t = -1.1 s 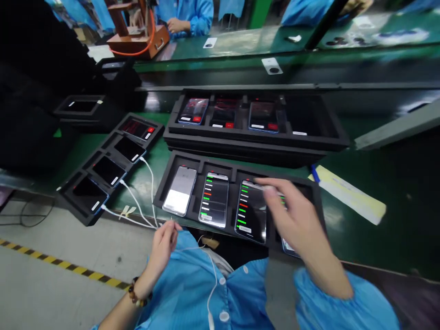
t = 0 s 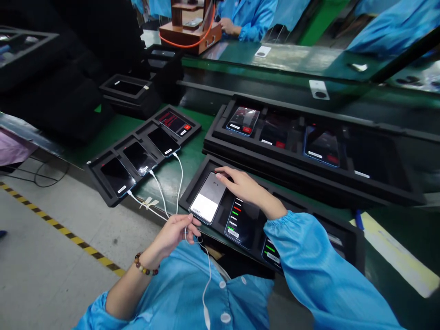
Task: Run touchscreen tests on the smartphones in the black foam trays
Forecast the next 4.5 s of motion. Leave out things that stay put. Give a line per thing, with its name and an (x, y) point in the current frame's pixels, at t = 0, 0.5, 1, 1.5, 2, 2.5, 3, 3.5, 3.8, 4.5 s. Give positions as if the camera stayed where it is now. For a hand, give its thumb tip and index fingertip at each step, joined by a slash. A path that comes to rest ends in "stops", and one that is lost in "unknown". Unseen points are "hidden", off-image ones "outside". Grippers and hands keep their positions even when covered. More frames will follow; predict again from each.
white earphone cable: (208, 258) (206, 255) (199, 260) (190, 250) (187, 242) (187, 243) (187, 245) stops
right hand: (216, 176)/(212, 172) (218, 174)/(212, 172) (216, 181)/(213, 174) (214, 179)/(216, 176) (209, 176)/(216, 175) (208, 173)/(215, 173) stops

